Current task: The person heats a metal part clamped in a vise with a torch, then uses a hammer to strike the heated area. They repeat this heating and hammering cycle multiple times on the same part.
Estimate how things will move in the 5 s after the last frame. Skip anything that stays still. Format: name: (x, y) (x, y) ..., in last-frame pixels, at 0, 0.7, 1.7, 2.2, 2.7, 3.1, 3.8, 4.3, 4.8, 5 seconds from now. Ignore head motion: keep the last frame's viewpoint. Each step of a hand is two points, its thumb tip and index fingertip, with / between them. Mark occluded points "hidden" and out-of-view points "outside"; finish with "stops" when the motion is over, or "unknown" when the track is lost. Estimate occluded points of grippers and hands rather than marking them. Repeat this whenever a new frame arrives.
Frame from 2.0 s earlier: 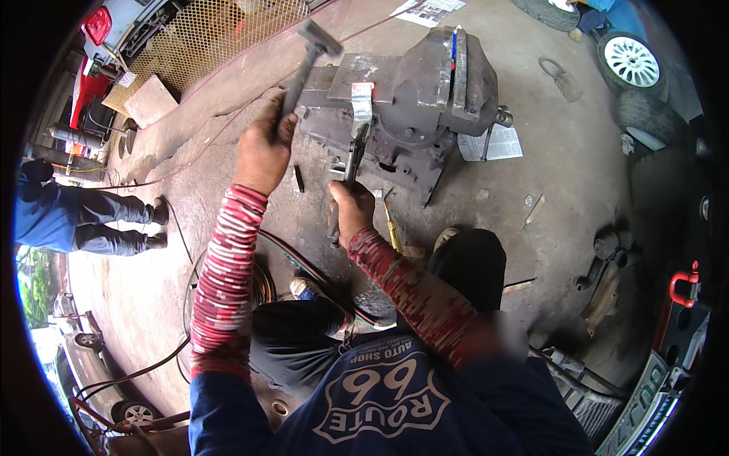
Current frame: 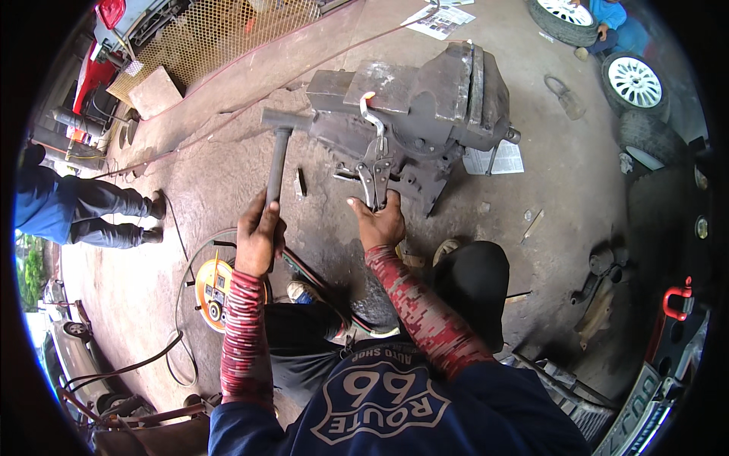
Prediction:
steel cross-peen hammer: (278, 160) (302, 133) (330, 119) (333, 121) (310, 103) (345, 124) (342, 86) (284, 176) (266, 181) (274, 183)
locking pliers: (376, 180) (380, 177) (375, 177) (374, 179) (413, 168) (445, 121) (457, 100) (378, 181) (376, 156) (379, 156)
bent metal strip: (370, 115) (378, 117) (378, 117) (378, 116) (365, 114) (376, 96) (374, 91) (365, 114) (379, 114) (382, 116)
left hand: (277, 200)/(278, 185) (300, 182)/(295, 156) (320, 159)/(314, 128) (321, 155)/(314, 127) (308, 159)/(298, 126) (328, 162)/(328, 131) (329, 137)/(325, 108) (283, 212)/(284, 200) (267, 216)/(272, 207) (273, 216)/(279, 208)
right hand: (351, 201)/(381, 197) (365, 198)/(369, 198) (358, 200)/(364, 205) (357, 200)/(364, 201) (423, 151)/(381, 156) (447, 111)/(408, 108) (457, 91)/(415, 95) (368, 201)/(368, 185) (362, 169)/(367, 166) (371, 163)/(375, 160)

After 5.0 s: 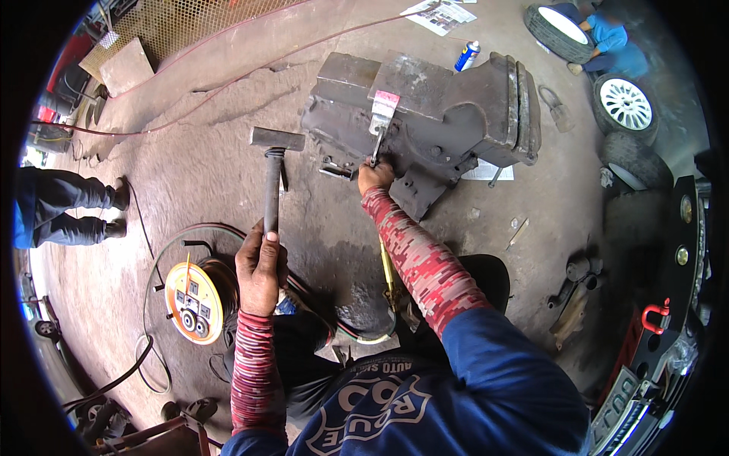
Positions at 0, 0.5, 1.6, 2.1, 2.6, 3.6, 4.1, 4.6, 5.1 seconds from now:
steel cross-peen hammer: (272, 188) (301, 167) (346, 137) (342, 143) (343, 140) (345, 137) (352, 138) (339, 133) (343, 128)
bent metal strip: (383, 111) (376, 110) (364, 115) (366, 116) (368, 116) (374, 117) (374, 114) (367, 114) (368, 113)
left hand: (273, 231)/(275, 217) (299, 220)/(288, 193) (335, 167)/(329, 162) (337, 164)/(325, 170) (342, 163)/(327, 171) (344, 163)/(330, 171) (351, 161)/(335, 170) (341, 150)/(325, 160) (342, 149)/(328, 160)
right hand: (365, 161)/(370, 158) (366, 167)/(370, 168) (355, 164)/(379, 164) (353, 166)/(365, 174) stops

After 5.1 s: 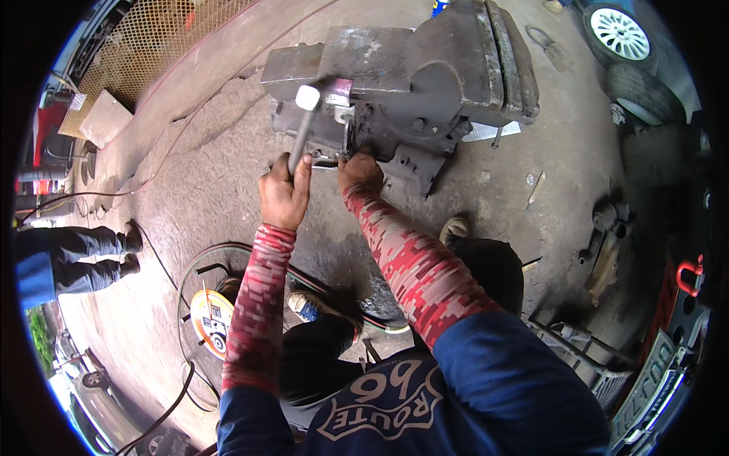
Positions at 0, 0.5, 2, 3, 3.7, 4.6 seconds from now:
steel cross-peen hammer: (303, 129) (297, 130) (257, 234) (180, 69) (265, 31) (248, 56)
locking pliers: (349, 141) (350, 141) (296, 143) (289, 157) (280, 172) (265, 160)
bent metal strip: (341, 98) (342, 96) (262, 65) (300, 92) (295, 116) (286, 110)
left hand: (306, 153)/(298, 166) (302, 154)/(291, 165) (260, 266)/(279, 276) (157, 88)/(173, 94) (229, 49)/(245, 37) (225, 69)/(226, 66)
right hand: (340, 159)/(358, 158) (339, 154)/(355, 161) (285, 127)/(283, 145) (263, 181)/(271, 185) (248, 203)/(256, 207) (232, 186)/(244, 197)

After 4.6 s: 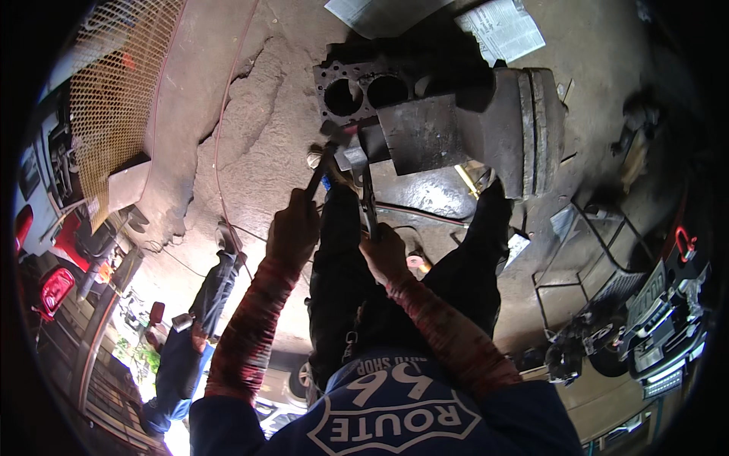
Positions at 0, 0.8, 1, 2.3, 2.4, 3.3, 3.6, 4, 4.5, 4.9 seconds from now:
steel cross-peen hammer: (320, 169) (190, 134) (317, 166) (276, 127) (194, 114) (280, 147) (302, 139) (270, 153) (162, 67) (289, 99)
locking pliers: (369, 205) (372, 206) (375, 206) (392, 206) (393, 208) (388, 207) stops
bent metal strip: (354, 152) (356, 150) (357, 150) (370, 152) (370, 154) (366, 152) stops
left hand: (317, 195)/(313, 190) (288, 183)/(287, 177) (315, 193)/(308, 191) (283, 183)/(281, 185) (242, 178)/(250, 180) (306, 192)/(299, 198) (310, 183)/(304, 190) (304, 194)/(304, 193) (169, 91)/(190, 83) (266, 129)/(267, 136)
right hand: (364, 239)/(372, 237) (366, 239)/(374, 239) (370, 241)/(377, 239) (393, 241)/(396, 239) (392, 240)/(394, 238) (388, 240)/(394, 238) stops

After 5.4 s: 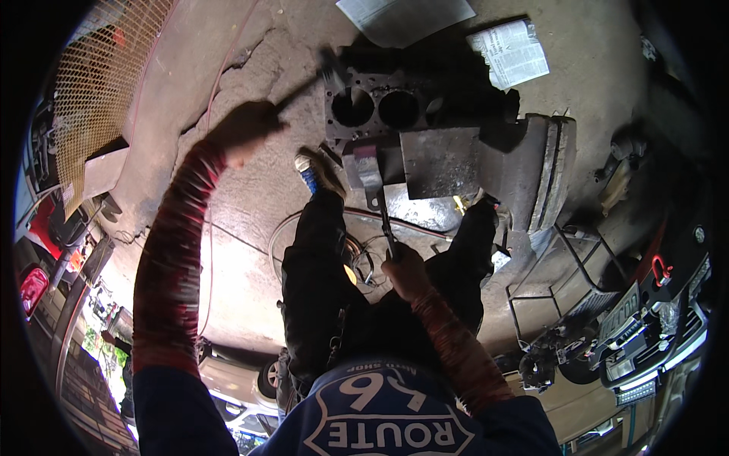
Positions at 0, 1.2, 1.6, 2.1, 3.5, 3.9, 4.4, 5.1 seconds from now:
steel cross-peen hammer: (298, 91) (294, 314) (388, 368) (390, 339) (410, 244) (399, 226) (414, 213) (414, 213)
locking pliers: (386, 227) (519, 345) outside (451, 424) (426, 291) (444, 241) (441, 216) (438, 234)
bent metal strip: (369, 172) (545, 257) outside (397, 416) (374, 290) (396, 242) (392, 209) (386, 234)
brass gas torch: (459, 205) (459, 205) (459, 205) (459, 205) (459, 205) (459, 205) (448, 189) (429, 280)
left hand: (287, 126)/(276, 122) (304, 302)/(305, 307) (390, 351)/(395, 354) (401, 333)/(403, 329) (421, 241)/(423, 245) (408, 224)/(409, 223) (467, 194)/(453, 196) (448, 249)/(436, 246)
right hand: (384, 262)/(390, 260) (498, 397)/(467, 377) outside (461, 437)/(442, 423) (434, 298)/(429, 296) (436, 249)/(441, 246) (445, 231)/(450, 220) (432, 243)/(429, 238)

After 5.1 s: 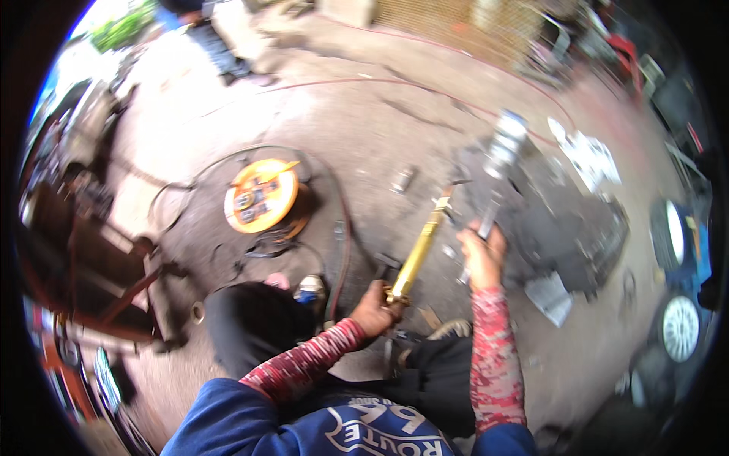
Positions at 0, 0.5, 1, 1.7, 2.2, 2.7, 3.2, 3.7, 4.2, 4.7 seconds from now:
locking pliers: (485, 226) (496, 294) (514, 362) (519, 336) (519, 347) (528, 355) (528, 363) (524, 363) (534, 358) (542, 325)
bent metal strip: (506, 141) (572, 178) (630, 285) (597, 290) (595, 289) (596, 307) (599, 317) (596, 316) (598, 311) (576, 254)
brass gas torch: (419, 249) (444, 305) (485, 346) (485, 315) (492, 339) (499, 350) (504, 358) (504, 354) (521, 333) (488, 322)
left hand: (403, 303)/(396, 288) (390, 354)/(383, 320) (415, 384)/(423, 359) (406, 356)/(401, 338) (413, 366)/(408, 353) (424, 336)/(418, 350) (436, 358)/(420, 358) (436, 361)/(420, 356) (435, 356)/(434, 346) (387, 346)/(391, 336)
right hand: (465, 231)/(469, 225) (469, 280)/(482, 263) (502, 335)/(508, 318) (526, 327)/(501, 309) (528, 344)/(501, 324) (538, 353)/(513, 333) (543, 359)/(520, 339) (539, 358)/(515, 341) (529, 352)/(518, 341) (513, 339)/(522, 343)

